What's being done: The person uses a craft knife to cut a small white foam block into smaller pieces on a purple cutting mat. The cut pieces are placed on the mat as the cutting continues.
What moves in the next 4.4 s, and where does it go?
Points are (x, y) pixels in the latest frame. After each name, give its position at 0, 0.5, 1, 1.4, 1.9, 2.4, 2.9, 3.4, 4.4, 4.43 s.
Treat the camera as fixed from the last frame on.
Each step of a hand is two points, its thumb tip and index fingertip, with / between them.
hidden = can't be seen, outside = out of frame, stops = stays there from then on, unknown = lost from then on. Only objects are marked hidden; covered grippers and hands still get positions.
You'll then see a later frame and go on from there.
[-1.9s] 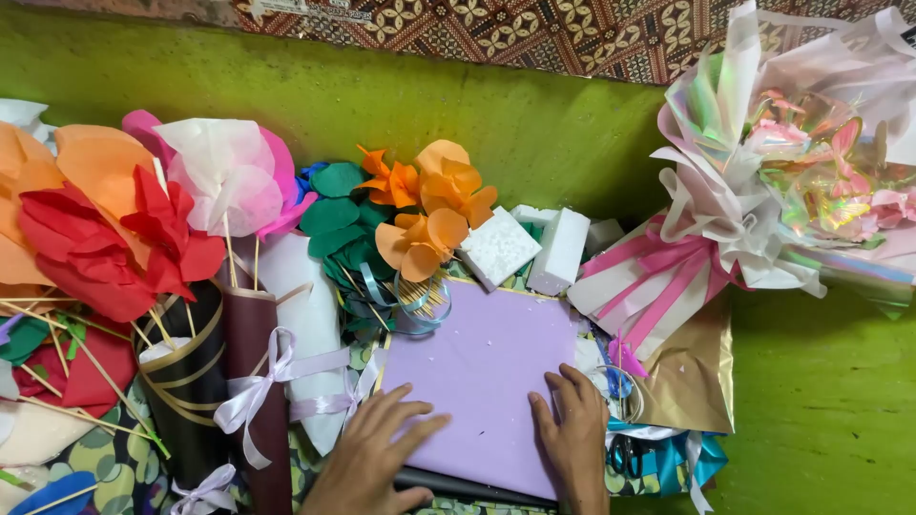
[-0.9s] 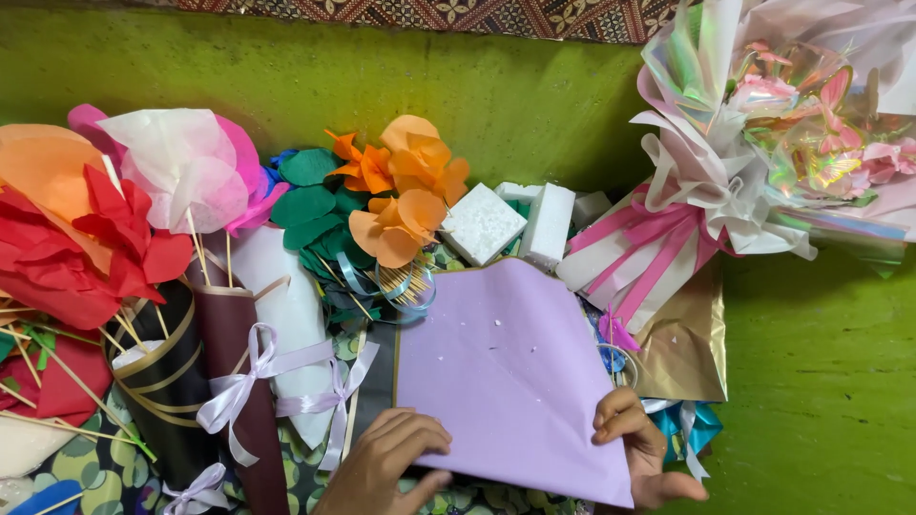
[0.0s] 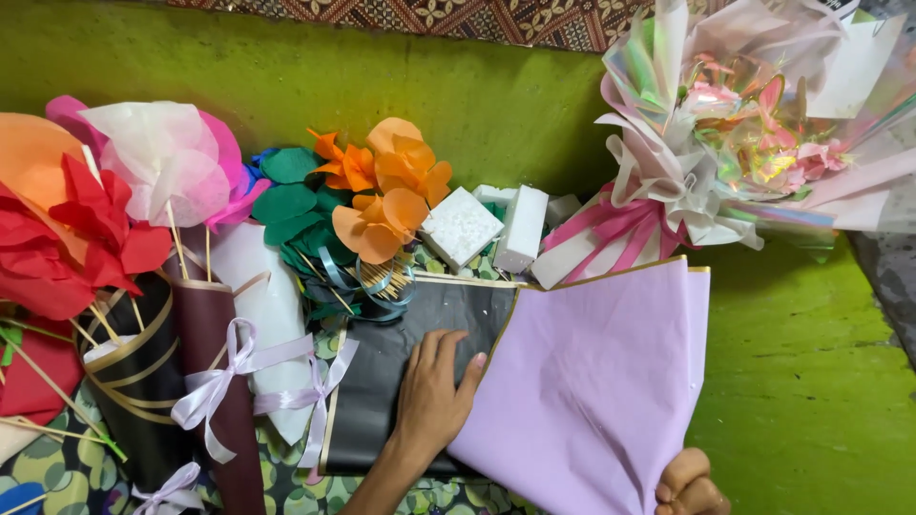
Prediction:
purple sheet with gold edge: (587, 386) (528, 366) (450, 380) (460, 367) stops
white foam block: (522, 227) (522, 227) (522, 227) (522, 227) (531, 230) (465, 345) (421, 350) (429, 331) stops
left hand: (479, 357)/(467, 336) (410, 384)/(379, 351) (407, 399)/(405, 379) (442, 431)/(434, 383) (432, 421)/(430, 379) (435, 371)/(406, 320) (409, 380)/(397, 332) (427, 354)/(423, 331) stops
right hand: (657, 494)/outside (609, 500)/(600, 499) (487, 448)/(487, 443) (520, 275)/(536, 251) (530, 269)/(552, 245) (463, 386)/(488, 343) (502, 378)/(502, 367) (568, 367)/(562, 355) (586, 356)/(595, 347) (590, 357)/(600, 348)

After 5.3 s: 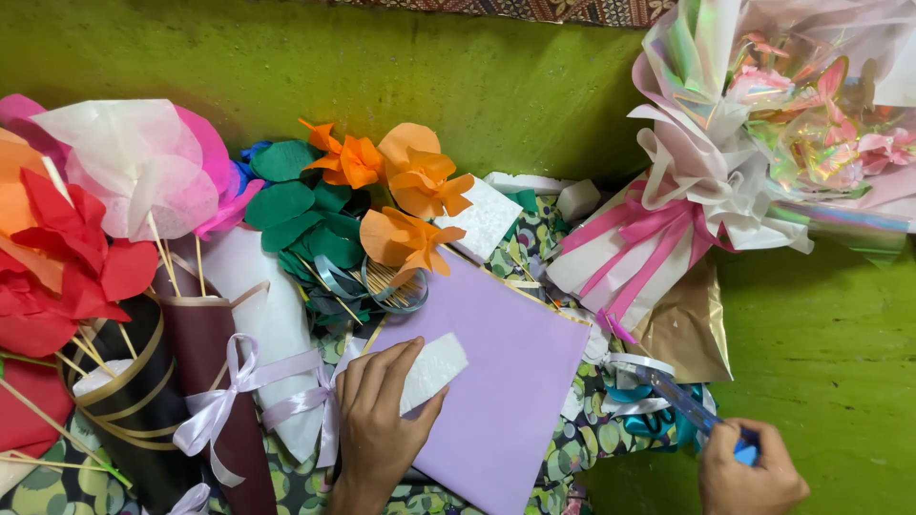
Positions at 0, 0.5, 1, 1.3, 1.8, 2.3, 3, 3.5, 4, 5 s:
white foam block: (429, 370) (432, 375) (443, 379) (448, 378) (443, 384) (443, 387) (443, 385) (445, 373) (443, 367) (438, 365)
blue craft knife: (694, 411) (703, 390) (550, 400) (496, 419) (509, 420) (488, 435) (476, 434) (471, 433) (478, 450) (478, 447)
left hand: (439, 384)/(420, 342) (443, 397)/(446, 332) (453, 391)/(448, 343) (446, 383)/(445, 345) (444, 386)/(440, 345) (448, 387)/(443, 345) (448, 379)/(438, 363) (450, 372)/(440, 358) stops
right hand: (739, 427)/(729, 430) (741, 380)/(729, 377) (557, 432)/(564, 400) (487, 454)/(476, 415) (513, 437)/(514, 466) (491, 457)/(488, 445) (493, 460)/(473, 472) (489, 457)/(472, 474) (489, 478)/(485, 455) (490, 468)/(482, 478)

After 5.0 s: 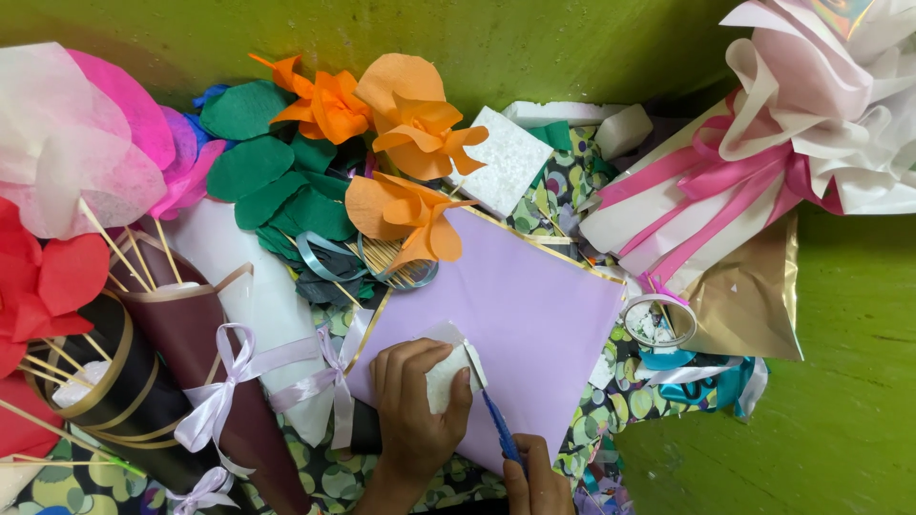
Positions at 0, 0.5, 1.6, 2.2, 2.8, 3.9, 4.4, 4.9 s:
white foam block: (448, 370) (447, 367) (448, 366) (448, 361) (453, 361) (460, 353) stops
blue craft knife: (498, 423) (498, 417) (487, 401) (488, 426) (487, 393) (504, 423) (495, 413) (479, 409)
left hand: (463, 369)/(447, 348) (461, 366)/(447, 345) (462, 360)/(447, 343) (462, 359)/(447, 343) (479, 372)/(467, 356) (470, 341)/(452, 340) stops
right hand: (511, 451)/(503, 453) (509, 443)/(507, 447) (492, 430)/(493, 433) (497, 452)/(487, 452) (492, 420)/(490, 430) (488, 445)/(483, 426) (519, 428)/(491, 460) (494, 430)/(482, 449)

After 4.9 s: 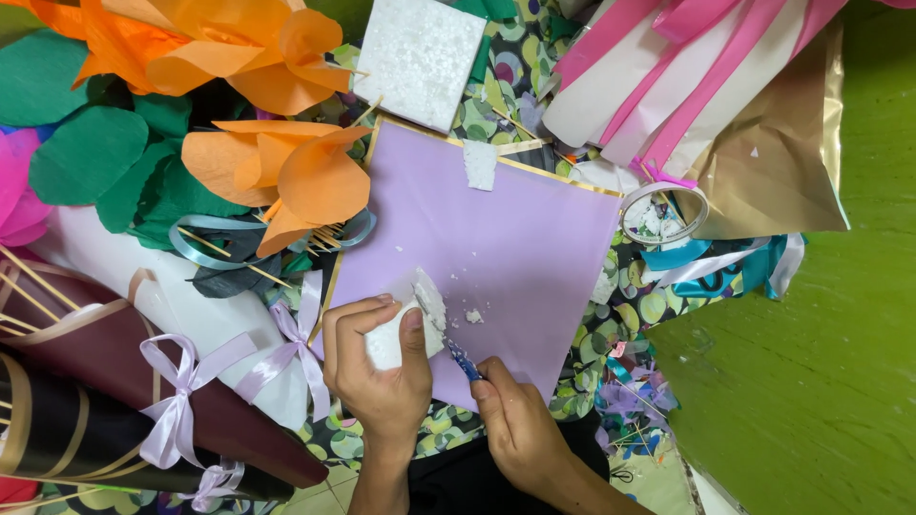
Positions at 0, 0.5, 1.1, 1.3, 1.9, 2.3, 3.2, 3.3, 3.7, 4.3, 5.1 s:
white foam block: (404, 325) (407, 323) (405, 326) (405, 325) (405, 325) (404, 323) (406, 322) (406, 321) (407, 323) (406, 318) (394, 309)
blue craft knife: (462, 360) (454, 345) (458, 348) (455, 343) (464, 355) (463, 347) (459, 335) (454, 323) (455, 321) (453, 315) (465, 333)
left hand: (411, 309)/(397, 307) (410, 308)/(397, 309) (410, 308)/(398, 310) (413, 307)/(399, 311) (414, 306)/(400, 309) (411, 303)/(399, 306) (413, 304)/(400, 305) (414, 303)/(398, 307) (416, 306)/(401, 309) (413, 297)/(399, 306) (393, 280)/(380, 293)
right hand: (480, 381)/(475, 400) (472, 360)/(472, 389) (475, 368)/(474, 388) (469, 363)/(470, 383) (478, 376)/(481, 391) (476, 369)/(483, 379) (476, 354)/(474, 376) (467, 339)/(466, 363) (464, 333)/(466, 366) (462, 322)/(461, 359) (477, 350)/(480, 377)

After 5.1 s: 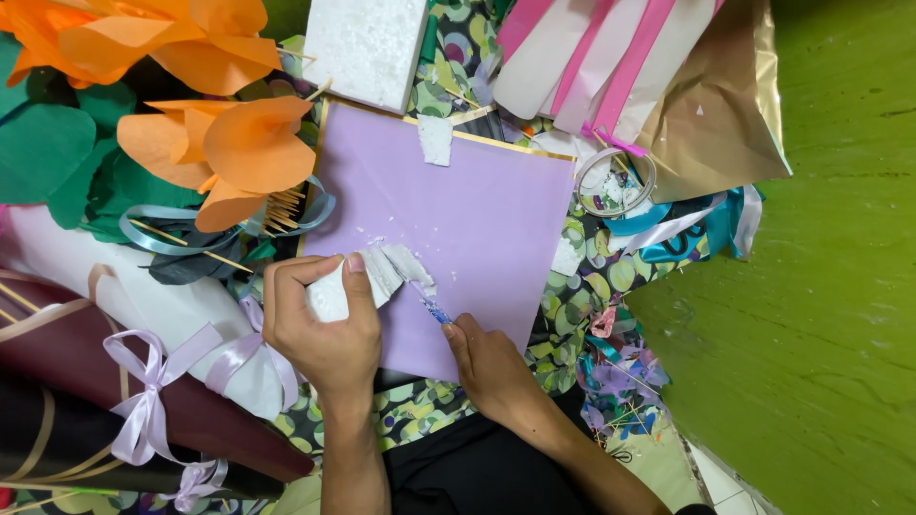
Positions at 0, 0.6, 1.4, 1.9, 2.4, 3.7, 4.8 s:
white foam block: (351, 285) (363, 300) (370, 294) (366, 297) (361, 292) stops
blue craft knife: (437, 313) (431, 314) (420, 301) (414, 302) (419, 313) (421, 309) (434, 315)
rectangular white foam slice: (411, 267) (461, 244) stops
left hand: (347, 256)/(336, 271) (357, 287)/(344, 298) (364, 277)/(352, 285) (365, 276)/(350, 286) (359, 270)/(348, 283) (357, 266)/(345, 281) (349, 264)/(338, 278)
right hand: (448, 328)/(455, 356) (443, 336)/(452, 360) (432, 320)/(437, 345) (426, 316)/(434, 345) (431, 328)/(443, 359) (430, 328)/(442, 350) (443, 336)/(454, 357)

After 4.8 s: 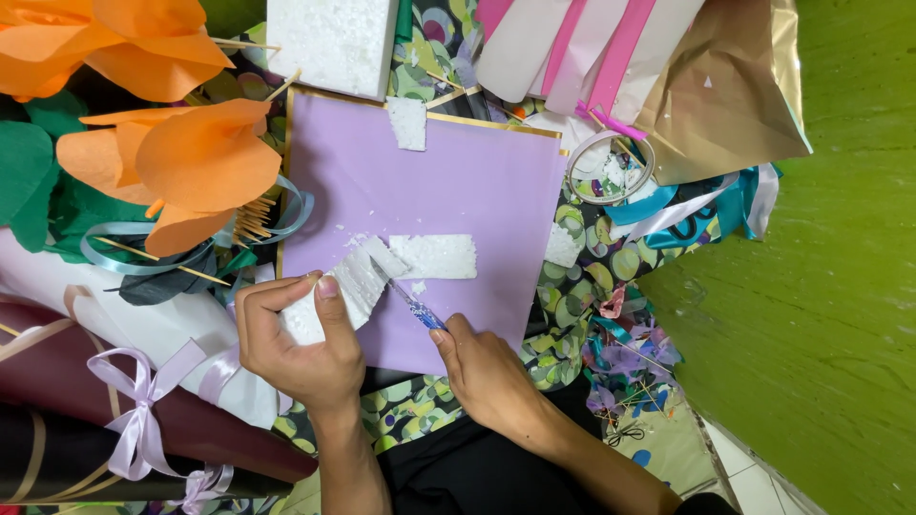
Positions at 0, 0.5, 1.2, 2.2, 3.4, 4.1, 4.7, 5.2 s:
blue craft knife: (425, 315) (414, 310) (423, 309) (407, 345) (408, 350) (404, 348) stops
right hand: (434, 337)/(448, 356) (426, 333)/(438, 350) (433, 327)/(442, 357) (427, 367)/(435, 388) (431, 375)/(442, 393) (421, 376)/(430, 387) (424, 373)/(434, 392) (421, 362)/(435, 390)

